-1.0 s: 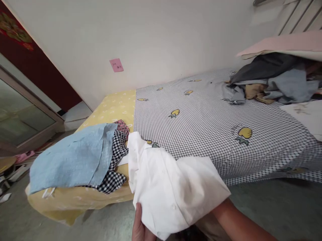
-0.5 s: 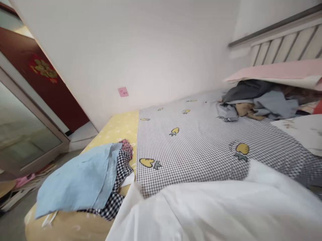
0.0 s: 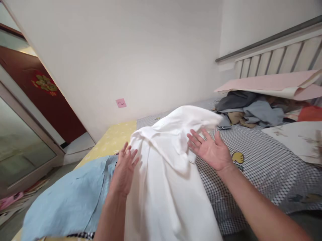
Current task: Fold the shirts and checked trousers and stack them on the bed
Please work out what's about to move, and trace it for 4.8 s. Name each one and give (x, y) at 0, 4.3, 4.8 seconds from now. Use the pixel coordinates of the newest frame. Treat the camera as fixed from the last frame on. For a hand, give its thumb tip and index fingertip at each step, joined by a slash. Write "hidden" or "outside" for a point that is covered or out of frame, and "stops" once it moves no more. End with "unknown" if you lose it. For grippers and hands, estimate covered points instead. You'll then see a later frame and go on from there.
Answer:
white short-sleeved shirt: (169, 174) (177, 185) (177, 185)
left hand: (126, 153)/(128, 148) (144, 174)/(150, 189) (145, 176)/(149, 190)
right hand: (211, 132)/(201, 131) (190, 164)/(194, 179) (191, 164)/(195, 179)

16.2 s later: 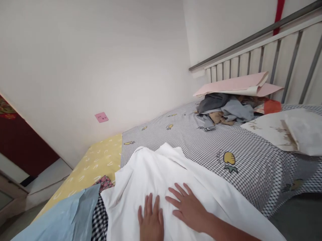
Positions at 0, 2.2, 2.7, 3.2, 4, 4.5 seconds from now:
white short-sleeved shirt: (174, 201) (168, 194) (171, 191) (175, 187) (178, 197) (176, 196)
right hand: (174, 208)/(166, 197) (180, 148)/(183, 146) unknown

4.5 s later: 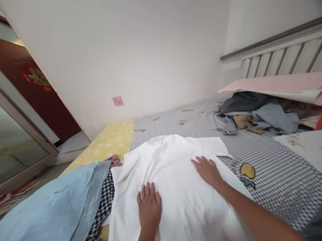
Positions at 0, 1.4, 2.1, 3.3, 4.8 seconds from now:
white short-sleeved shirt: (177, 189) (175, 213) (173, 210) stops
left hand: (154, 194)/(153, 184) (129, 194)/(125, 187) (130, 194)/(125, 186) (129, 193)/(125, 186) (130, 199)/(127, 190)
right hand: (198, 165)/(192, 160) (197, 233)/(191, 234) (212, 175)/(209, 168) (185, 180)/(182, 171) (185, 181)/(183, 173)

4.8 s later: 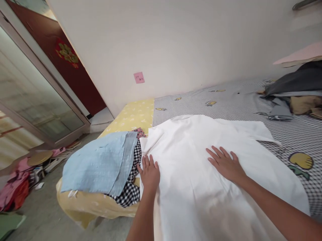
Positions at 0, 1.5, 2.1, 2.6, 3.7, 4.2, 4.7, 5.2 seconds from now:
white short-sleeved shirt: (204, 177) (208, 162) (216, 161) hidden (221, 198) (230, 205) (233, 194) (233, 196)
left hand: (155, 163)/(151, 156) (127, 137)/(124, 139) (135, 131)/(138, 138) unknown
right hand: (210, 158)/(207, 150) (209, 157)/(206, 148) (209, 156)/(206, 148) (210, 155)/(205, 147) (214, 157)/(211, 150) outside (207, 238)/outside (208, 238)/(199, 229)

